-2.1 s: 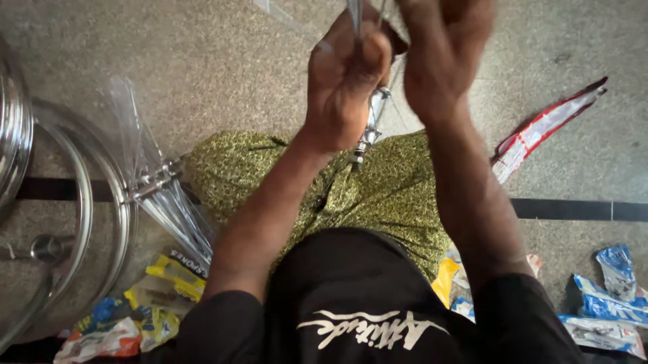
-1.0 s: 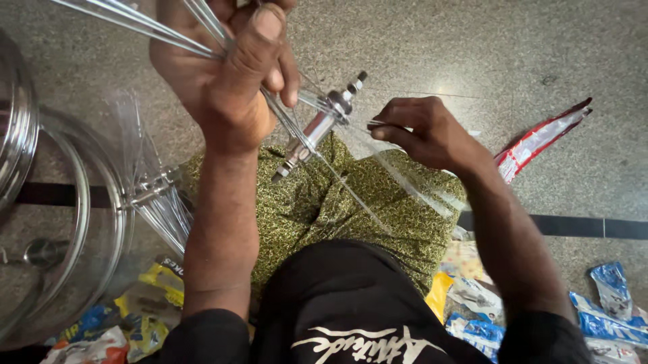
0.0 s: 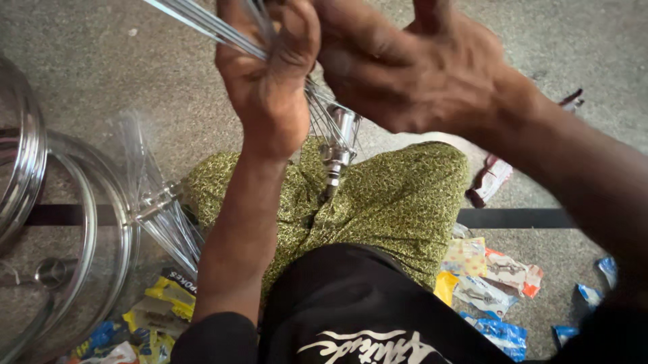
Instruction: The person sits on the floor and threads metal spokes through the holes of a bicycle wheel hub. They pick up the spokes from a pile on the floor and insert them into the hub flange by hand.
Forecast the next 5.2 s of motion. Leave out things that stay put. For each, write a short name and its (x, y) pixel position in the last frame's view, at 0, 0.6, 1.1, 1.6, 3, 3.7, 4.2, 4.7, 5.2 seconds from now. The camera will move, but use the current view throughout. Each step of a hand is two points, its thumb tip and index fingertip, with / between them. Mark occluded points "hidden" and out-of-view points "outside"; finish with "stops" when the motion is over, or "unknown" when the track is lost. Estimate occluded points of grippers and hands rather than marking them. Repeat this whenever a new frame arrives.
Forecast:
steel wheel hub with threaded spokes: (342, 136) (367, 130) (408, 107) (407, 115) (398, 100) (352, 141) (315, 116) (308, 70) (305, 49)
left hand: (301, 26)/(300, 4) (391, 90)/(355, 11) (366, 117)/(351, 119) (336, 85)/(331, 82) (345, 139)/(348, 140) (382, 100)/(367, 70) (349, 47)/(331, 21) unknown
right hand: (342, 54)/(319, 41) (413, 49)/(396, 40) (529, 29)/(502, 22) (490, 43)/(467, 30) (585, 5)/(516, 31) outside/(375, 7) (401, 14)/(363, 6) (338, 92)/(275, 109) (343, 127)/(341, 93)

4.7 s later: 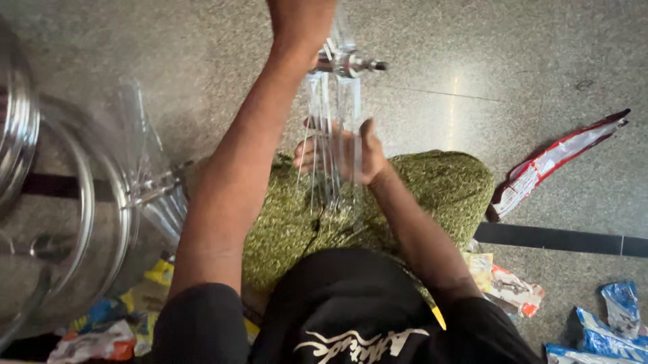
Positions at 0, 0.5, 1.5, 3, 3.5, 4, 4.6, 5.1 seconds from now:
steel wheel hub with threaded spokes: (348, 90) (339, 57) (370, 97) stops
single metal spoke: hidden hidden hidden hidden hidden (564, 302) (593, 321) hidden
right hand: (376, 112)/(304, 119) (370, 140)/(370, 101) (407, 109)/(419, 99) (385, 157)/(384, 159) (457, 186)/(454, 187) (551, 296)/(544, 300) (581, 322)/(572, 323) (577, 308)/(580, 303)

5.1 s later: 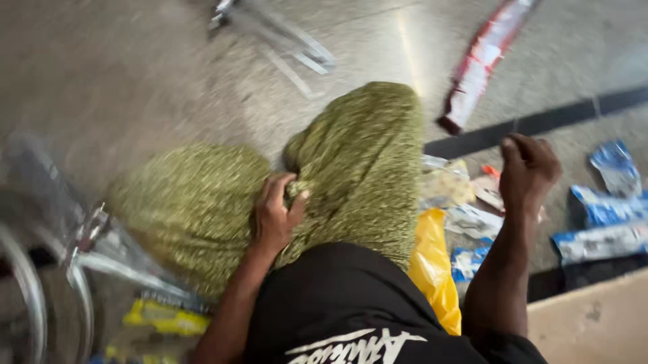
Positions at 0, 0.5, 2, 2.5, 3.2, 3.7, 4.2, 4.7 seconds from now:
long red and clear spoke packet: (484, 56) (484, 56) (570, 78) (610, 122) (561, 163) stops
small clear plastic bag of spoke nipples: hidden hidden (445, 113) (445, 113) (438, 118) (459, 104) hidden hidden
left hand: (307, 190)/(295, 172) (133, 270)/(159, 258) (210, 223)/(204, 222) (202, 220)/(198, 223) (212, 202)/(205, 200) (448, 105)/(446, 93) (455, 95)/(450, 89) (415, 66)/(408, 76)
right hand: (507, 144)/(508, 138) (430, 79)/(441, 64) (613, 84)/(614, 82) (620, 137)/(631, 133) (441, 122)/(445, 112) (461, 101)/(453, 98) (436, 82)/(427, 85) (426, 54)/(416, 71)

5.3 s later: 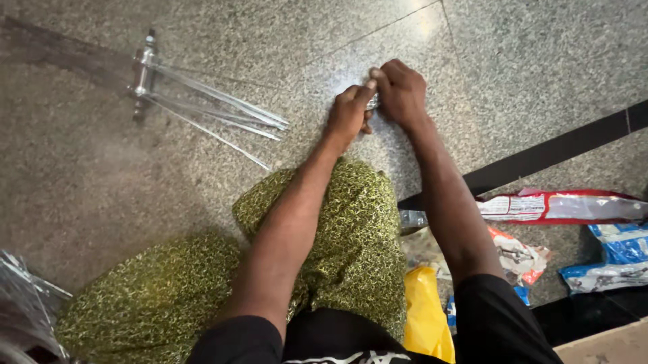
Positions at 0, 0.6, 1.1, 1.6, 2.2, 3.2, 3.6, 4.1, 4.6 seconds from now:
small clear plastic bag of spoke nipples: (373, 101) (385, 98) (390, 99) (381, 105) (387, 103) (390, 110) (390, 112) (383, 111) (365, 121)
left hand: (368, 85)/(374, 99) (382, 111)/(375, 104) (380, 112)/(375, 106) (381, 113)/(380, 95) (387, 116)/(382, 103) (380, 109)/(384, 108) (383, 120)/(377, 121) (378, 111)/(366, 99) (367, 119)/(363, 115)
right hand: (374, 73)/(376, 79) (379, 100)/(386, 100) (384, 94)/(387, 94) (385, 103)/(385, 93) (389, 92)/(389, 103) (394, 111)/(402, 105) (394, 110)/(402, 106) (386, 119)/(388, 110) (371, 130)/(365, 121)

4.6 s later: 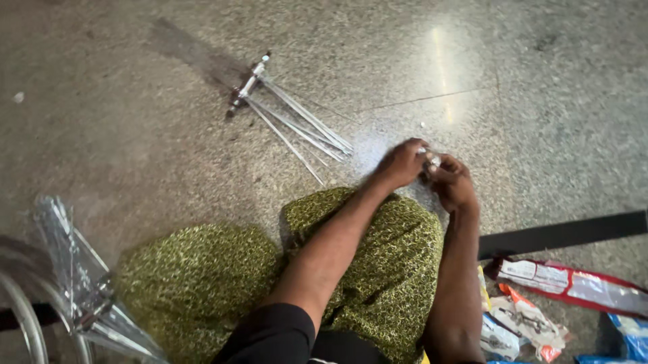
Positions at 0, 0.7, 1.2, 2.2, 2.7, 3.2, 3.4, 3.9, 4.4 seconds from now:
small clear plastic bag of spoke nipples: (429, 157) (436, 144) (443, 149) (445, 150) (449, 144) (453, 142) (454, 142) (456, 135) (469, 154)
left hand: (430, 154)/(426, 149) (439, 145)/(434, 131) (437, 143)/(440, 136) (435, 147)/(433, 133) (435, 149)/(437, 122) (440, 135)/(439, 117) (427, 129)/(426, 118) (416, 155)/(411, 144) (410, 145)/(409, 139)
right hand: (432, 166)/(428, 156) (443, 156)/(456, 165) (439, 157)/(461, 140) (461, 150)/(468, 142) (471, 146)/(475, 140) (469, 144)/(466, 145) (470, 144)/(466, 146) (478, 152)/(481, 151) (498, 154)/(500, 147)

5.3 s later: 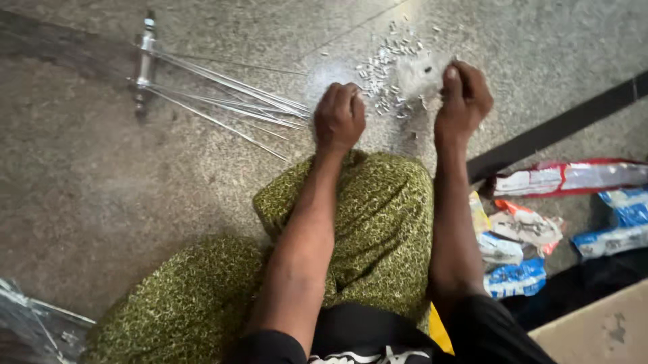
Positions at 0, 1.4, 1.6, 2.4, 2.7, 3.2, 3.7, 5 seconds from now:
pile of small metal spoke nipples: (393, 79) (393, 79) (393, 79) (393, 79) (382, 60) (372, 74) (380, 47) (393, 44)
left hand: (354, 87)/(355, 82) (348, 73)/(345, 66) (345, 67)/(343, 64) (335, 58)/(337, 53) (335, 52)/(336, 48) (335, 94)/(331, 82) (101, 344)/(97, 342) (82, 299)/(80, 294)
right hand: (453, 56)/(449, 54) outside outside unknown

